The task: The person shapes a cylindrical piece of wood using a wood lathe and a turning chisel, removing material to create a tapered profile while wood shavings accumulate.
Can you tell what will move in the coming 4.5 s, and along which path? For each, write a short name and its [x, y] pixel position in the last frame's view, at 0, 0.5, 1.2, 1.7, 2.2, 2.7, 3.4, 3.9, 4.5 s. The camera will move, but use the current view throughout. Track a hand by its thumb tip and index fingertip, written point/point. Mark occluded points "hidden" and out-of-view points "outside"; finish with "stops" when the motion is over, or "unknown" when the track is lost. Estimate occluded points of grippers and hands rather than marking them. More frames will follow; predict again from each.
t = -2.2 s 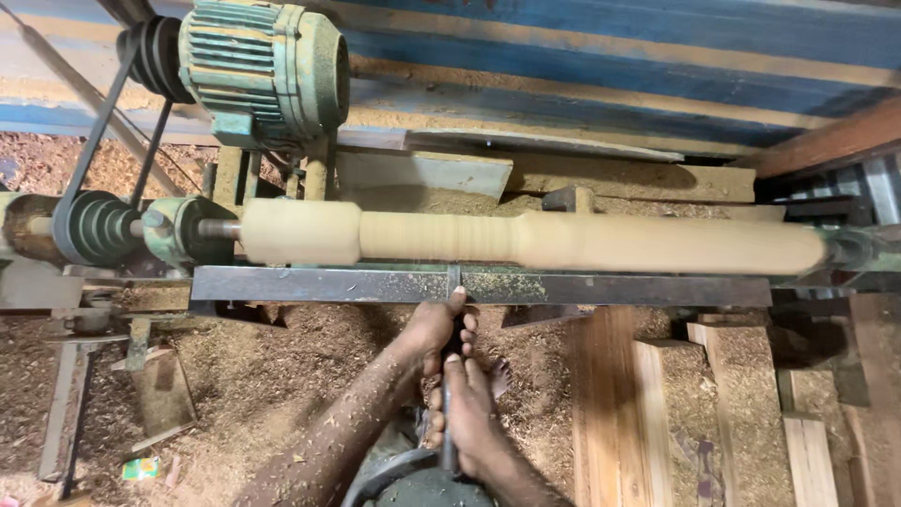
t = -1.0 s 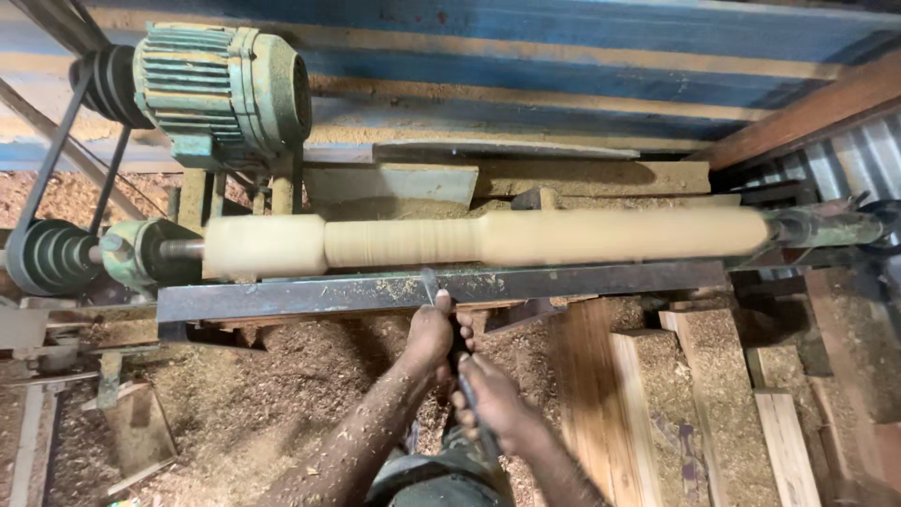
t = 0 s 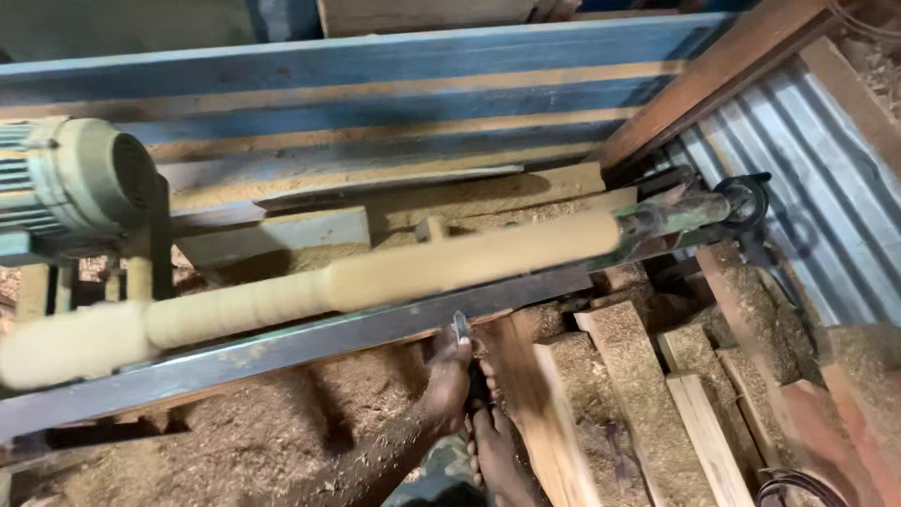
metal turning chisel with dark handle: [476, 397] [512, 394] [535, 381] [529, 377] [511, 378] [510, 383] [524, 378] [520, 378] [517, 377]
left hand: [464, 337]/[480, 343] [494, 339]/[509, 349] [521, 319]/[535, 332] [511, 321]/[526, 329] [487, 322]/[503, 338] [497, 328]/[512, 336] [513, 321]/[530, 330] [507, 321]/[524, 331] [498, 323]/[514, 335]
right hand: [478, 407]/[470, 424] [512, 405]/[506, 421] [537, 390]/[532, 403] [530, 390]/[528, 404] [513, 389]/[510, 404] [512, 399]/[503, 407] [527, 391]/[517, 400] [520, 390]/[516, 405] [518, 391]/[517, 404]

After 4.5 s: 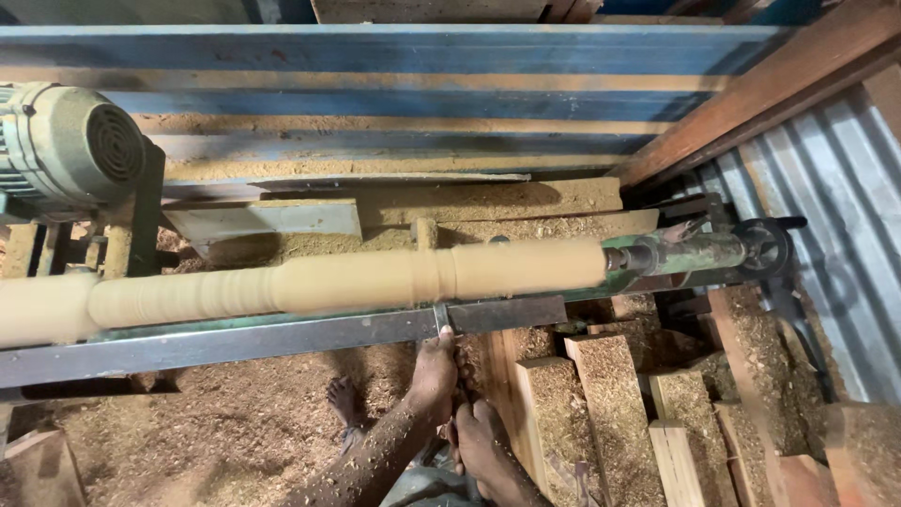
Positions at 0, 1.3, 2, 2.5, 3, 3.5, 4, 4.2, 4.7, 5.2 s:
left hand: [447, 332]/[460, 347] [451, 326]/[456, 353] [469, 334]/[476, 353] [469, 326]/[474, 350] [462, 328]/[472, 347] [453, 329]/[467, 351] [438, 327]/[456, 347] [434, 328]/[455, 342] [445, 328]/[456, 347] [459, 330]/[472, 346]

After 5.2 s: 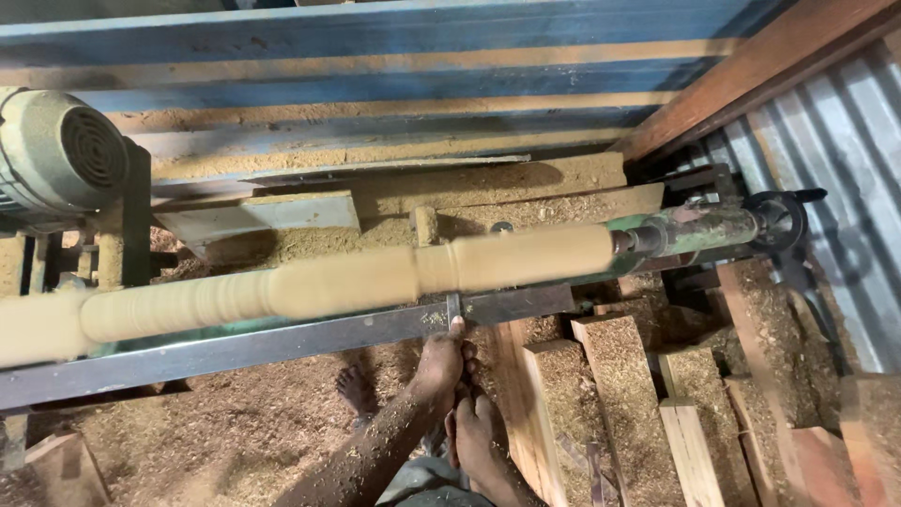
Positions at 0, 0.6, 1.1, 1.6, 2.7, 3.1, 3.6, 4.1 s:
left hand: [458, 325]/[472, 341] [461, 323]/[471, 347] [466, 327]/[478, 344] [464, 325]/[471, 346] [452, 325]/[466, 344] [444, 325]/[462, 342] [439, 320]/[457, 343] [447, 324]/[455, 351]
right hand: [464, 399]/[466, 396] [463, 397]/[455, 403] [465, 401]/[461, 390] [469, 403]/[463, 411] [466, 402]/[462, 411] [460, 396]/[454, 409] [464, 394]/[465, 397] [455, 403]/[452, 412]

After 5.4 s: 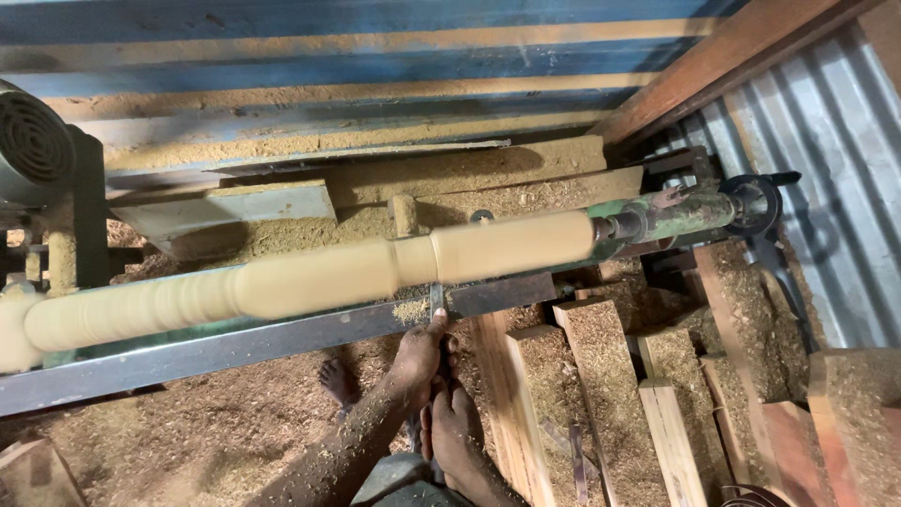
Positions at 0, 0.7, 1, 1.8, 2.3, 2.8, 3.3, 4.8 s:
metal turning chisel with dark handle: [438, 383] [452, 372] [461, 372] [446, 375] [434, 380] [437, 380] [442, 379] [471, 362]
left hand: [440, 311]/[448, 338] [434, 309]/[448, 336] [433, 309]/[453, 334] [421, 312]/[440, 333] [434, 315]/[449, 337] [440, 313]/[454, 332] [442, 312]/[454, 342] [436, 304]/[469, 320]
right hand: [439, 383]/[427, 396] [453, 385]/[456, 383] [467, 380]/[469, 370] [454, 379]/[442, 391] [435, 389]/[427, 392] [436, 385]/[426, 397] [440, 386]/[432, 393] [476, 363]/[463, 366]

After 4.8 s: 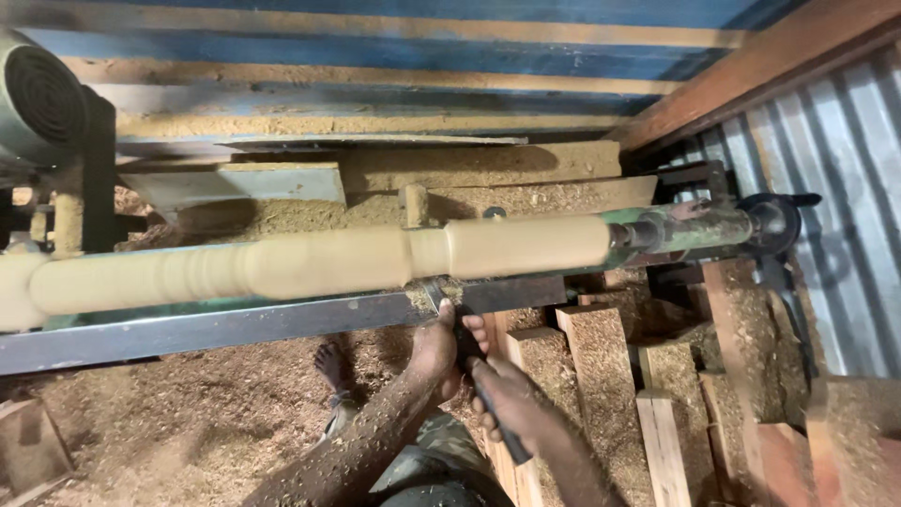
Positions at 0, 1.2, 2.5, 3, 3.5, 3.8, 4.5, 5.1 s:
metal turning chisel with dark handle: [473, 366] [460, 372] [448, 374] [455, 380] [457, 380] [491, 360] [435, 382] [417, 383]
left hand: [442, 304]/[474, 323] [436, 309]/[463, 322] [442, 311]/[466, 334] [441, 317]/[465, 327] [449, 313]/[470, 330] [457, 299]/[488, 312] [430, 316]/[456, 334] [392, 320]/[417, 343]
right hand: [479, 367]/[465, 369] [460, 370]/[449, 376] [449, 384]/[458, 373] [461, 385]/[449, 389] [458, 388]/[468, 378] [494, 358]/[476, 367] [432, 387]/[423, 392] [425, 385]/[412, 388]

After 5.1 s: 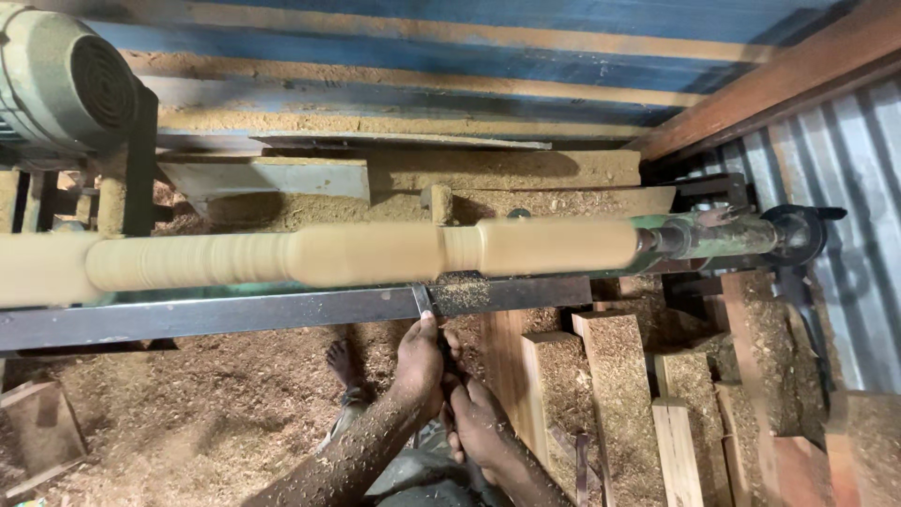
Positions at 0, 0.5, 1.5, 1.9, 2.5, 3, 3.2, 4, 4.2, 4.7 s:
right hand: [454, 380]/[440, 383] [442, 394]/[432, 400] [443, 388]/[435, 391] [442, 389]/[436, 401] [439, 381]/[429, 394] [447, 390]/[443, 404] [449, 391]/[443, 407] [444, 380]/[435, 400] [445, 379]/[433, 394] [448, 387]/[439, 406]

